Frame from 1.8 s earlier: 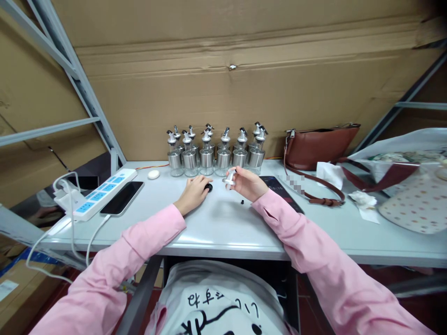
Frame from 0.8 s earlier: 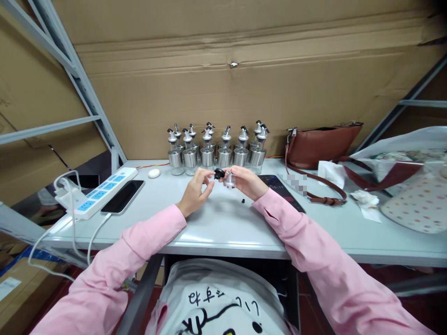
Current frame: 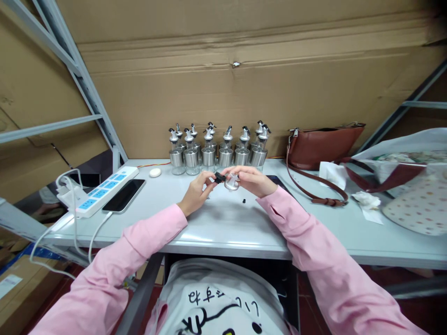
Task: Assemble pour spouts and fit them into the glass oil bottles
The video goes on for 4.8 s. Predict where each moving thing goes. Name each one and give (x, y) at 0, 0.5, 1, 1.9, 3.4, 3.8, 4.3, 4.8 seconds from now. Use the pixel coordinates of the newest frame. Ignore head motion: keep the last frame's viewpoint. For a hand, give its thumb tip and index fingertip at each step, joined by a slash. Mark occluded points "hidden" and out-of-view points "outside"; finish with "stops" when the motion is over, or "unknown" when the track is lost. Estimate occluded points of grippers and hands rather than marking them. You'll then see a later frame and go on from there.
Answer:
silver pour spout: (231, 181) (230, 172) (225, 175) (221, 189) (219, 186) (219, 188) (219, 190) (221, 195)
black round stopper: (219, 178) (222, 181) (220, 182) (219, 195) (219, 183) (219, 186) (219, 188) (220, 190)
left hand: (215, 183)/(216, 179) (217, 186)/(218, 182) (217, 188)/(220, 172) (215, 197)/(223, 187) (218, 188)/(215, 187) (218, 192)/(214, 194) (219, 193)/(213, 196) (218, 196)/(212, 199)
right hand: (238, 174)/(231, 177) (238, 162)/(232, 165) (235, 168)/(229, 169) (232, 179)/(225, 179) (221, 190)/(225, 182) (221, 194)/(225, 184) (221, 196)/(224, 189) (223, 196)/(229, 199)

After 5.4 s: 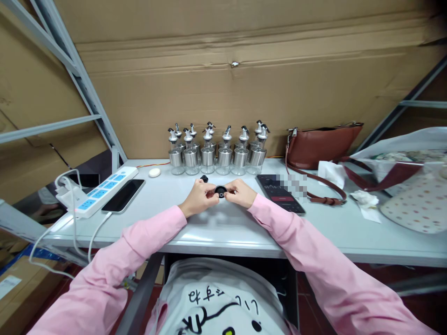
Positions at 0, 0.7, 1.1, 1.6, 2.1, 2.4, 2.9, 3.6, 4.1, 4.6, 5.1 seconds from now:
silver pour spout: (221, 195) (220, 182) (218, 182) (218, 182) (218, 184) (219, 185) (221, 185) (223, 183) (220, 184) (218, 187) (218, 191)
black round stopper: (221, 191) (220, 186) (216, 188) (217, 190) (216, 191) (218, 191) (221, 193) (220, 190) (217, 190) (213, 192) (213, 195)
black spout lever cap: hidden hidden (233, 187) (232, 190) (227, 184) (227, 172) (223, 175) (225, 174) (226, 176) (225, 178) (225, 183)
left hand: (217, 195)/(209, 199) (219, 191)/(223, 180) (218, 191)/(224, 185) (217, 192)/(225, 189) (217, 194)/(221, 182) (220, 195)/(221, 188) (225, 197)/(224, 189) (223, 193)/(223, 186) (220, 192)/(222, 188) (215, 193)/(219, 190) (216, 197)/(217, 193)
right hand: (224, 195)/(233, 196) (222, 190)/(225, 191) (239, 181)/(236, 182) (238, 190)/(235, 189) (230, 188)/(233, 187) (229, 178)/(234, 176) (227, 181)/(231, 179) (227, 181)/(233, 180) (226, 185)/(232, 183) (226, 186)/(229, 184) (229, 188)/(219, 188)

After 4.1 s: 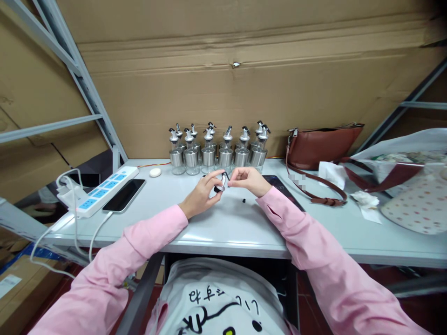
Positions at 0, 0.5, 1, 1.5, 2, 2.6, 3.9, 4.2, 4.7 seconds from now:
silver pour spout: (220, 184) (218, 187) (218, 191) (218, 193) (218, 193) (219, 191) (250, 179) (245, 179) (246, 176)
black round stopper: (217, 190) (213, 191) (213, 195) (214, 197) (214, 199) (216, 198) (249, 184) (244, 184) (245, 181)
black spout lever cap: (226, 176) (225, 178) (226, 183) (224, 184) (223, 184) (224, 182) (252, 172) stops
left hand: (220, 192)/(222, 188) (216, 193)/(219, 190) (216, 197)/(218, 193) (216, 198)/(217, 195) (216, 199)/(217, 196) (218, 197)/(218, 194) (217, 132)/(222, 131) (220, 135)/(221, 135) (222, 92)/(221, 91)
right hand: (226, 185)/(233, 183) (227, 186)/(229, 184) (230, 188)/(220, 188) (227, 190)/(218, 188) (227, 191)/(218, 190) (224, 188)/(218, 189) (244, 165)/(251, 177) (239, 166)/(247, 178) (242, 163)/(246, 177)

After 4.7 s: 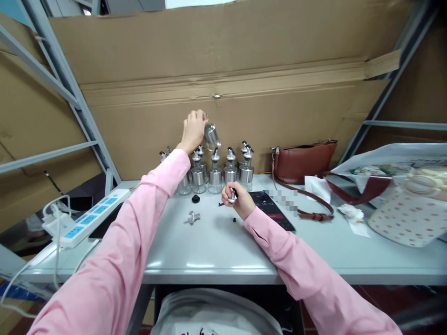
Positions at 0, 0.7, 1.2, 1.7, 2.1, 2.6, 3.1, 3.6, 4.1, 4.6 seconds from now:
silver pour spout: (233, 196) (231, 187) (229, 188) (222, 184) (206, 181) (205, 185) (205, 186) (204, 189) stops
black round stopper: (231, 201) (231, 192) (230, 193) (223, 190) (210, 189) (209, 191) (210, 192) hidden hidden hidden
black spout lever cap: (235, 192) (234, 180) (231, 181) (226, 175) (209, 172) (208, 176) (209, 176) (208, 179) stops
glass oil bottle with steel sleeve: (211, 136) (214, 210) (212, 217) (209, 220) (209, 220) stops
left hand: (207, 120)/(206, 119) (219, 185)/(219, 183) (214, 199)/(214, 193) (215, 205)/(207, 189) (215, 205)/(206, 190) (215, 206)/(206, 192) (216, 206)/(206, 192) (215, 206)/(206, 192) (215, 206)/(205, 186) (215, 206)/(209, 185)
right hand: (227, 183)/(232, 197) (229, 186)/(235, 182) (227, 185)/(232, 181) (229, 177)/(223, 171) (217, 174)/(208, 166) (217, 178)/(206, 170) (215, 180)/(206, 170) (215, 184)/(205, 172) (216, 184)/(206, 173) (215, 185)/(205, 175)

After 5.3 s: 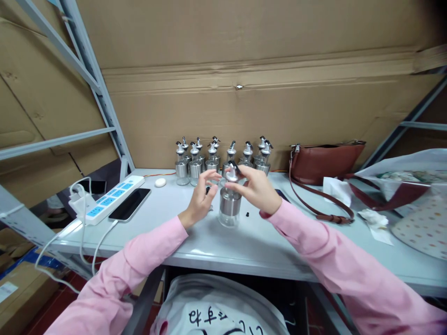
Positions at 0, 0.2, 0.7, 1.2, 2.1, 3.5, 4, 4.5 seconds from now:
silver pour spout: (232, 173) (240, 147) (229, 145) stops
black spout lever cap: (234, 166) (243, 140) (231, 140) stops
glass oil bottle with steel sleeve: (230, 205) (230, 176) (229, 169) (230, 166) hidden hidden hidden hidden
silver pour spout: hidden (206, 208) (206, 208) (206, 208) (206, 208) (219, 200) (224, 202) (226, 207)
left hand: (217, 186)/(216, 172) (208, 182)/(209, 176) (207, 189)/(208, 182) (207, 189)/(208, 183) (221, 214)/(214, 203) (225, 205)/(220, 201) (228, 212)/(221, 207) (226, 218)/(220, 213)
right hand: (224, 180)/(228, 175) (230, 157)/(232, 149) (225, 153)/(226, 147) (225, 155)/(227, 149) (240, 177)/(235, 176) (224, 196)/(223, 197) (225, 192)/(228, 197) (251, 218)/(245, 209)

